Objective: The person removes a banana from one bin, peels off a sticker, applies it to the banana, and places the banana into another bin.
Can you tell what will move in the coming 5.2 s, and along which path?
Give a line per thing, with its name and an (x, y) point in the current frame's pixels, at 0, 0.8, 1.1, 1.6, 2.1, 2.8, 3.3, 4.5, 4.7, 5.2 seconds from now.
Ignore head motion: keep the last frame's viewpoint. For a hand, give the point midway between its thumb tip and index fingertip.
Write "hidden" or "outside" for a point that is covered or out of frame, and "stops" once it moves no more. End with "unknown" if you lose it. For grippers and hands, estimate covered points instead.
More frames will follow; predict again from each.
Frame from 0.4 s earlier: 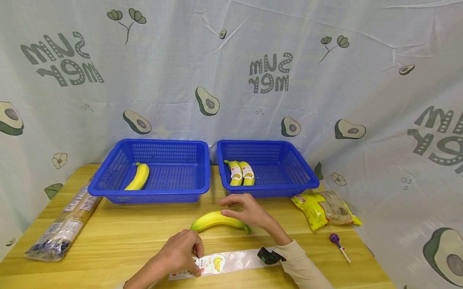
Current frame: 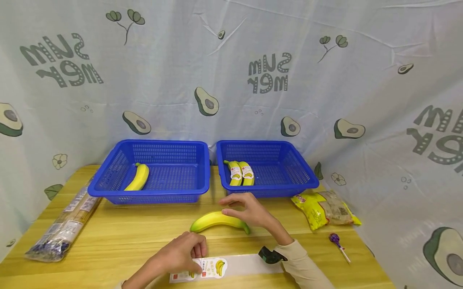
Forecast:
white sticker backing strip: (227, 266) (235, 257) (237, 246) (234, 232) (235, 232) (238, 236) (235, 234) (236, 230) (236, 230) (234, 244)
banana label sticker: (214, 268) (220, 257) (224, 246) (228, 231) (228, 231) (228, 235) (223, 233) (227, 231) (227, 228) (231, 237)
banana label sticker: (185, 275) (193, 258) (196, 249) (200, 240) (201, 239) (200, 236) (197, 233) (195, 235) (195, 238) (192, 250)
left hand: (210, 268) (217, 255) (222, 244) (223, 230) (224, 227) (221, 225) (217, 221) (216, 228) (215, 231) (215, 244)
right hand: (229, 209) (226, 231) (225, 236) (224, 230) (227, 231) (232, 232) (236, 231) (243, 225) (245, 224) (249, 232)

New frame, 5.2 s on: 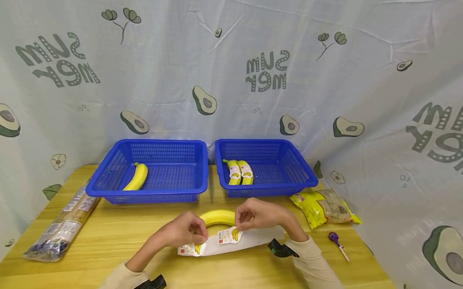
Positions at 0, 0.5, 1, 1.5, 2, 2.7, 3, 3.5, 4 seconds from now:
white sticker backing strip: (232, 243) (224, 252) (223, 260) stops
banana label sticker: (229, 236) (233, 238) (228, 231) (222, 225) (219, 216) stops
banana label sticker: (190, 250) (183, 257) (185, 263) stops
left hand: (213, 244) (209, 252) (208, 253) (220, 224) (216, 215) (215, 214) (215, 213) (218, 215) (222, 219)
right hand: (247, 231) (251, 234) (244, 227) (238, 220) (235, 214) (233, 209) (233, 210) (229, 213) (228, 219)

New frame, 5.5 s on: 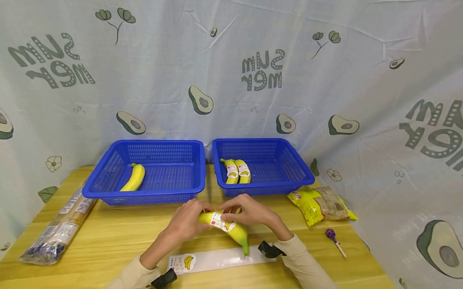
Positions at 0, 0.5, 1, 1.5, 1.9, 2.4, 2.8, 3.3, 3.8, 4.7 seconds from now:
yellow banana: (226, 225) (231, 222) (246, 199) (247, 171) (248, 160) (249, 155) (251, 156) (253, 162) (253, 167) (253, 170)
banana label sticker: (223, 222) (228, 220) (246, 196) (248, 169) (248, 158) (249, 153) (251, 155) (254, 160) (254, 166) (253, 169)
left hand: (221, 222) (223, 217) (224, 205) (232, 193) (230, 187) (227, 183) stops
right hand: (228, 216) (230, 215) (249, 192) (254, 164) (255, 153) (256, 148) (259, 150) (262, 158) (263, 164) (263, 165)

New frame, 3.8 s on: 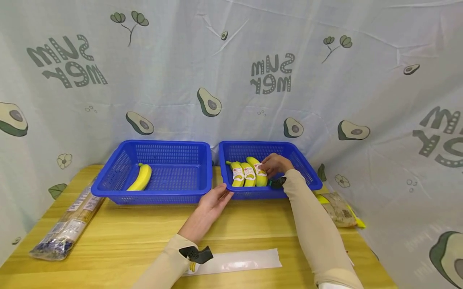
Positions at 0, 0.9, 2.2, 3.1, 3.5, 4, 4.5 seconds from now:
left hand: (234, 186) (234, 186) (203, 213) (128, 202) (107, 196) (105, 189) (105, 183)
right hand: (269, 167) (270, 168) (257, 148) (183, 135) (160, 153) (155, 164) (150, 170)

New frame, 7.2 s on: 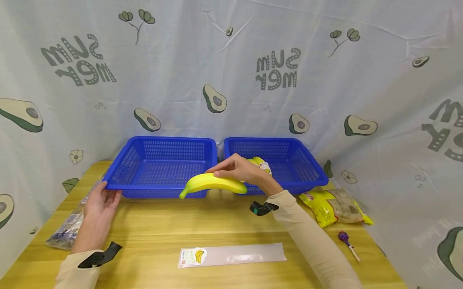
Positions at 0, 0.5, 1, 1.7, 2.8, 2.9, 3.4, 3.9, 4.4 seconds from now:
yellow banana: (213, 181) (221, 198) (227, 213) (225, 219) stops
white sticker backing strip: (232, 254) (232, 254) (232, 254) (232, 254) (232, 256) (232, 256) (240, 246) (251, 237) (253, 230)
banana label sticker: (194, 257) (194, 257) (194, 257) (194, 257) (193, 259) (194, 259) (207, 251) (221, 235) (222, 230)
right hand: (218, 174) (227, 190) (232, 206) (231, 212) (230, 212) (230, 212) (229, 215) (224, 230) (224, 227)

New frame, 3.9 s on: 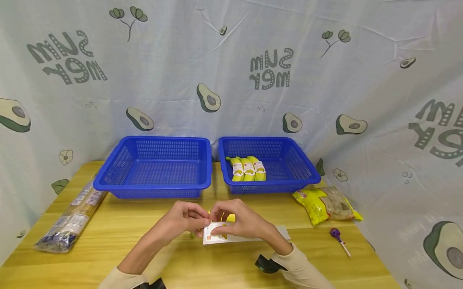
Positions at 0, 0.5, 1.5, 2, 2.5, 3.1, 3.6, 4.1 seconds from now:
white sticker backing strip: (246, 235) (248, 228) (245, 224) (247, 227) (247, 235) (244, 250) stops
banana label sticker: (216, 234) (217, 229) (220, 226) (226, 224) (224, 219) (227, 219) (225, 215) (223, 213)
left hand: (217, 224) (216, 223) (217, 224) (218, 224) (218, 233) (213, 245) (223, 216) (220, 214)
right hand: (219, 229) (219, 226) (229, 224) (233, 221) (235, 215) (234, 214) (232, 211) (236, 208)

